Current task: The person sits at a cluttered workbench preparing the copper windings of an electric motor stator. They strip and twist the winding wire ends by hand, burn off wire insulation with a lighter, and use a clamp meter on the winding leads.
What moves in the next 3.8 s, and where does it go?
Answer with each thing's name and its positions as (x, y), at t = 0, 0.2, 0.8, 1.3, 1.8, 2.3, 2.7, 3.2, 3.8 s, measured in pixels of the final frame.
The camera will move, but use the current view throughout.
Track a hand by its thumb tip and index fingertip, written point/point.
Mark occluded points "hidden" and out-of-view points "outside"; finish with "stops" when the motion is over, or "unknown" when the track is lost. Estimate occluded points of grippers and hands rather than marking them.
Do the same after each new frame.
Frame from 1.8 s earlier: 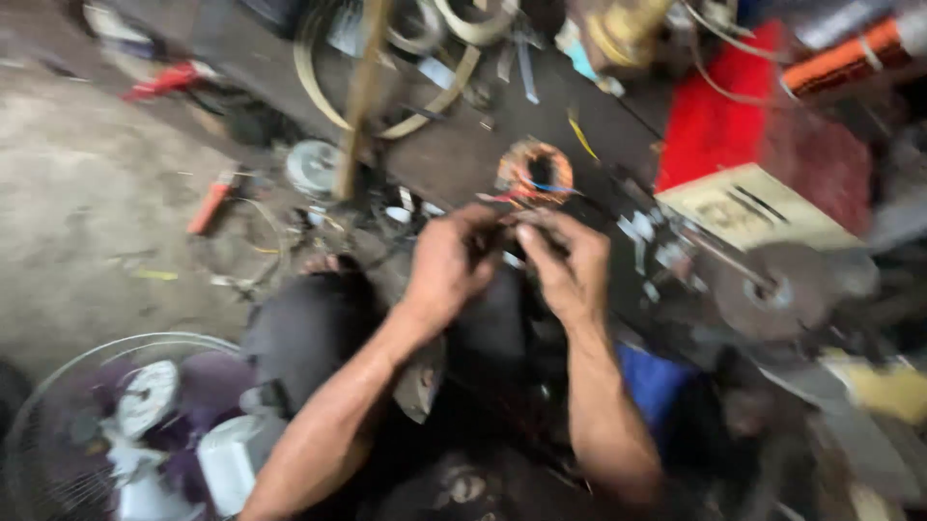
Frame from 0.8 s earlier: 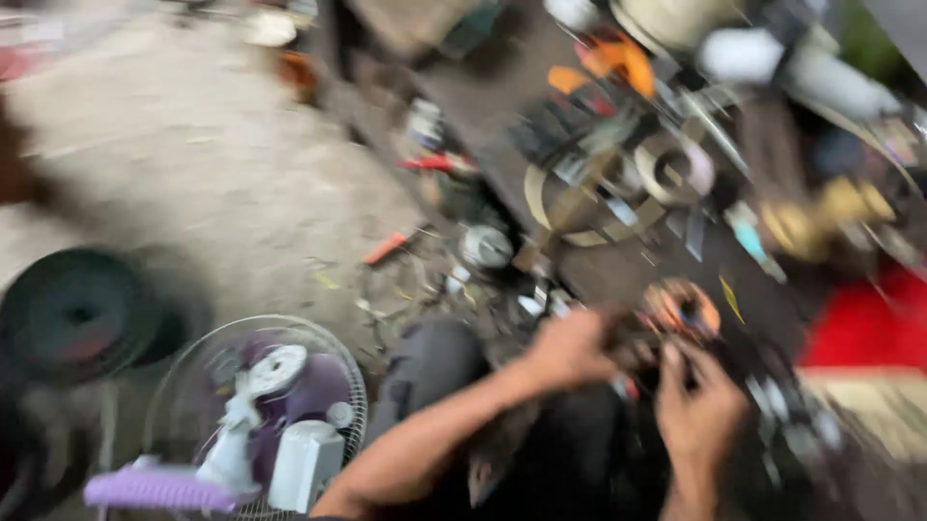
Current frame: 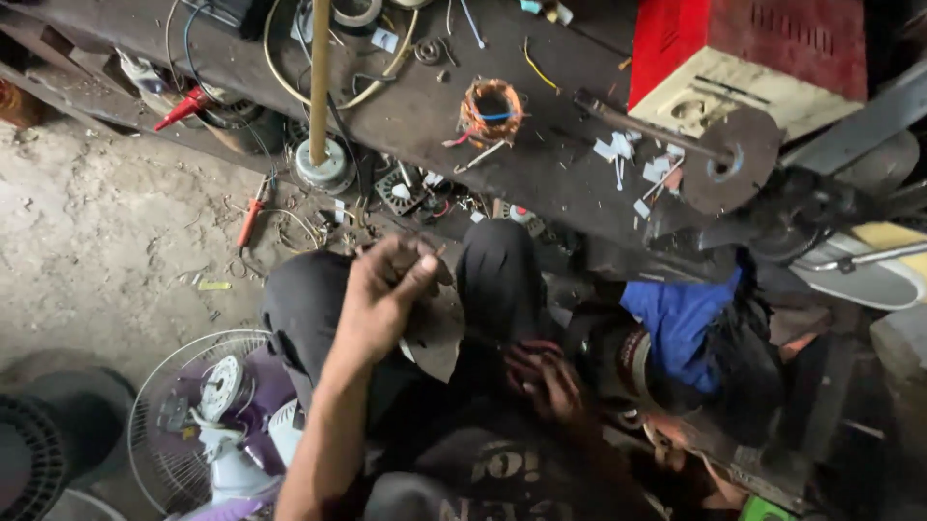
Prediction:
red-handled scissors: (524, 359) (529, 362) (490, 358) (495, 364) (505, 382) (573, 366) (529, 371) (537, 396) hidden
short lead wire with bare copper tip: (437, 253) (445, 292) (472, 343) (483, 353) (495, 350) (453, 351) (421, 353) hidden hidden
yellow and black wire offcut: hidden hidden hidden hidden (527, 343) (475, 405) (454, 384) (364, 449) (364, 449)
left hand: (434, 260)/(434, 259) (444, 302)/(444, 305) (472, 348)/(476, 351) (481, 359)/(484, 367) (492, 355)/(494, 368) (450, 392)/(455, 404) (415, 367)/(422, 371) (259, 424)/(259, 421) (333, 361)/(316, 372)
right hand: (511, 374)/(518, 347) (521, 393)/(542, 381) (495, 377)/(490, 335) (501, 384)/(498, 348) (504, 391)/(503, 376) (585, 341)/(589, 363) (520, 394)/(524, 370) (514, 352)/(514, 336) (468, 353)/(464, 338)

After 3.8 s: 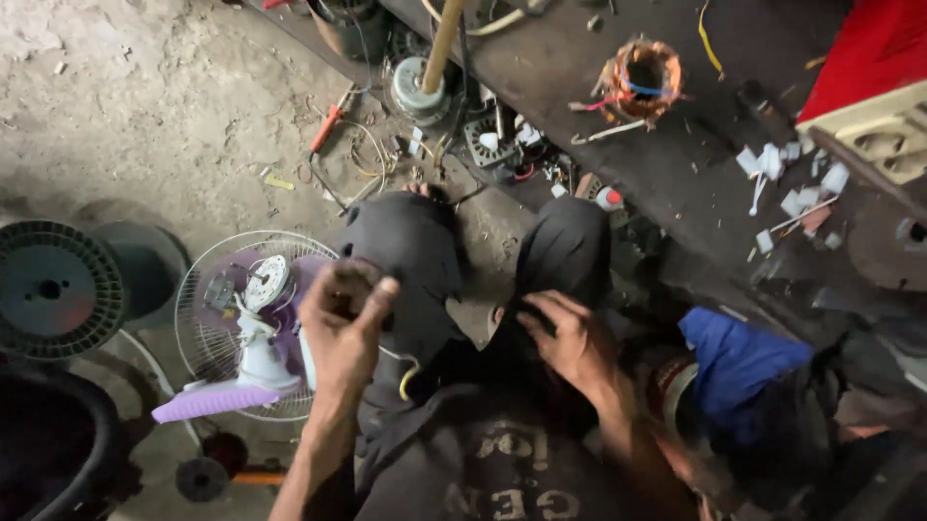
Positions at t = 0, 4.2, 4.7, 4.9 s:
left hand: (397, 282)/(378, 286) (475, 364)/(494, 378) (528, 384)/(535, 353) (510, 421)/(517, 372)

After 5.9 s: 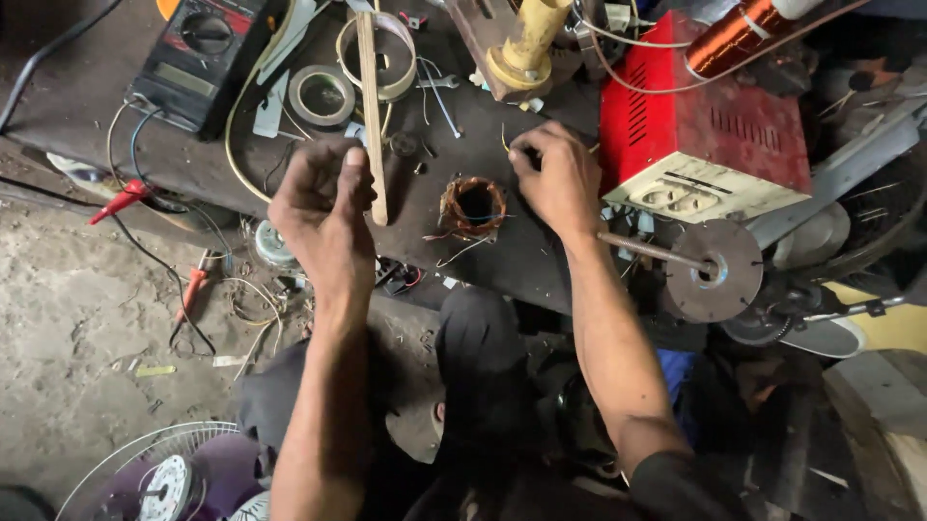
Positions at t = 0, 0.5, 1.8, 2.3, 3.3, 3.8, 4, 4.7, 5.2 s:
short lead wire with bare copper tip: hidden hidden hidden hidden hidden (410, 229) (422, 243) (457, 289) (463, 292)
dark lighter: (585, 178) (580, 161) (570, 202) stops
left hand: (355, 150)/(358, 152) (417, 181)/(413, 182) (430, 300)/(435, 274) (395, 256)/(402, 238) (401, 243)/(408, 237) (395, 245)/(407, 236) (401, 249)/(409, 241) (440, 289)/(435, 284) (435, 296)/(439, 296)
right hand: (513, 159)/(512, 152) (572, 162)/(569, 162) (482, 263)/(475, 246) (464, 230)/(464, 228) (498, 267)/(511, 260) (456, 262)/(462, 262) (482, 265)/(484, 257) (466, 275)/(470, 274) (478, 276)/(478, 272)

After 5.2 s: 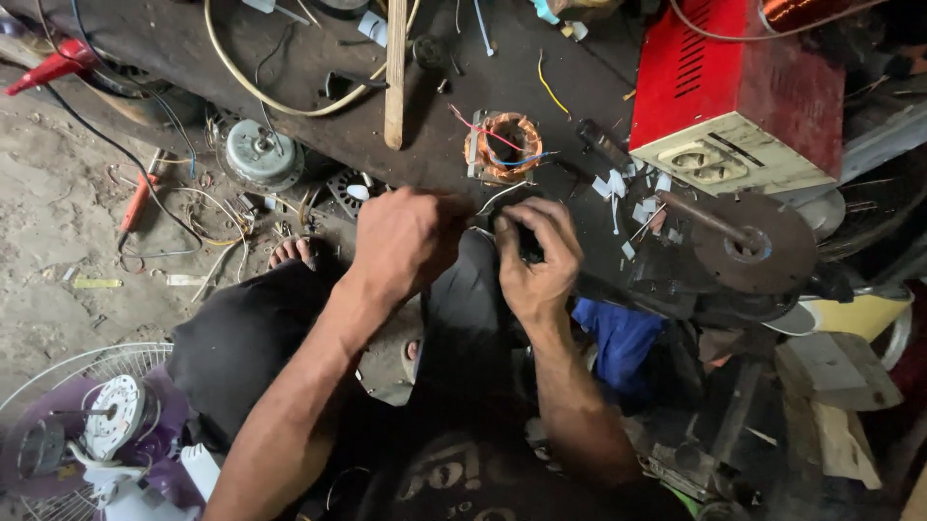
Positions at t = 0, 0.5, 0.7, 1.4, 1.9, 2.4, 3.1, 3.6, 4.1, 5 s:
short lead wire with bare copper tip: (479, 230) (480, 221) (478, 223) (474, 217) (470, 212) (489, 203) (491, 206) (489, 202) stops
left hand: (444, 230)/(448, 231) (454, 225)/(462, 217) (444, 232)/(468, 210) (456, 190)/(454, 193) (456, 206)/(457, 207) (472, 208)/(478, 202) (481, 211)/(485, 203) (473, 209)/(478, 208) (469, 206)/(474, 196) (460, 200)/(459, 207)
right hand: (501, 214)/(503, 209) (499, 212)/(493, 209) (501, 206)/(495, 204) (513, 212)/(505, 220) (493, 210)/(489, 210) (501, 220)/(500, 219) (497, 219)/(494, 213) (499, 216)/(496, 209) (498, 214)/(493, 208) (511, 204)/(517, 183)

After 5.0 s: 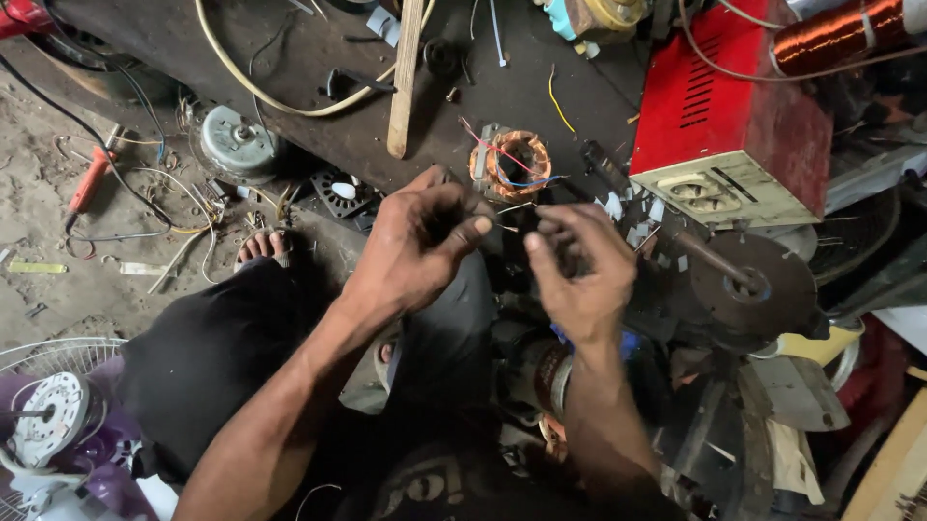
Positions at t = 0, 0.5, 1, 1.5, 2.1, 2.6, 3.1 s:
left hand: (481, 224)/(480, 231) (486, 218)/(487, 211) (486, 221)/(487, 217) stops
right hand: (531, 231)/(539, 210) (510, 224)/(512, 213) (509, 226)/(508, 220) (510, 227)/(508, 225) (516, 225)/(510, 233) (525, 216)/(510, 231) (511, 242)/(525, 225)

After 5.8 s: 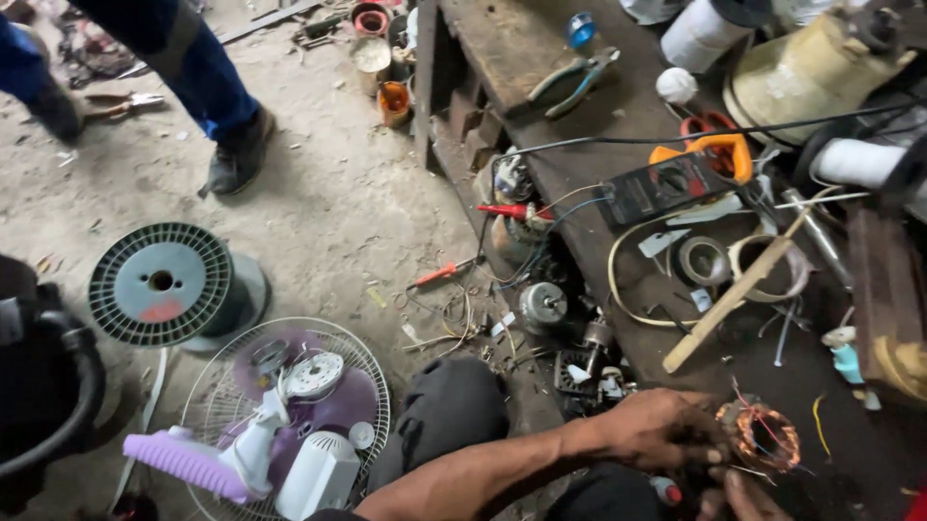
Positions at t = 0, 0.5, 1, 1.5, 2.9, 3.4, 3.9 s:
left hand: (707, 458)/(722, 452) (696, 458)/(716, 455) (697, 446)/(698, 444) (707, 436)/(703, 437) (682, 408)/(683, 413) (674, 406)/(707, 399) (532, 387)/(534, 369)
right hand: (737, 483)/(718, 480) (726, 480)/(719, 479) (715, 457)/(732, 450) (689, 457)/(689, 459) (704, 444)/(706, 436) outside outside

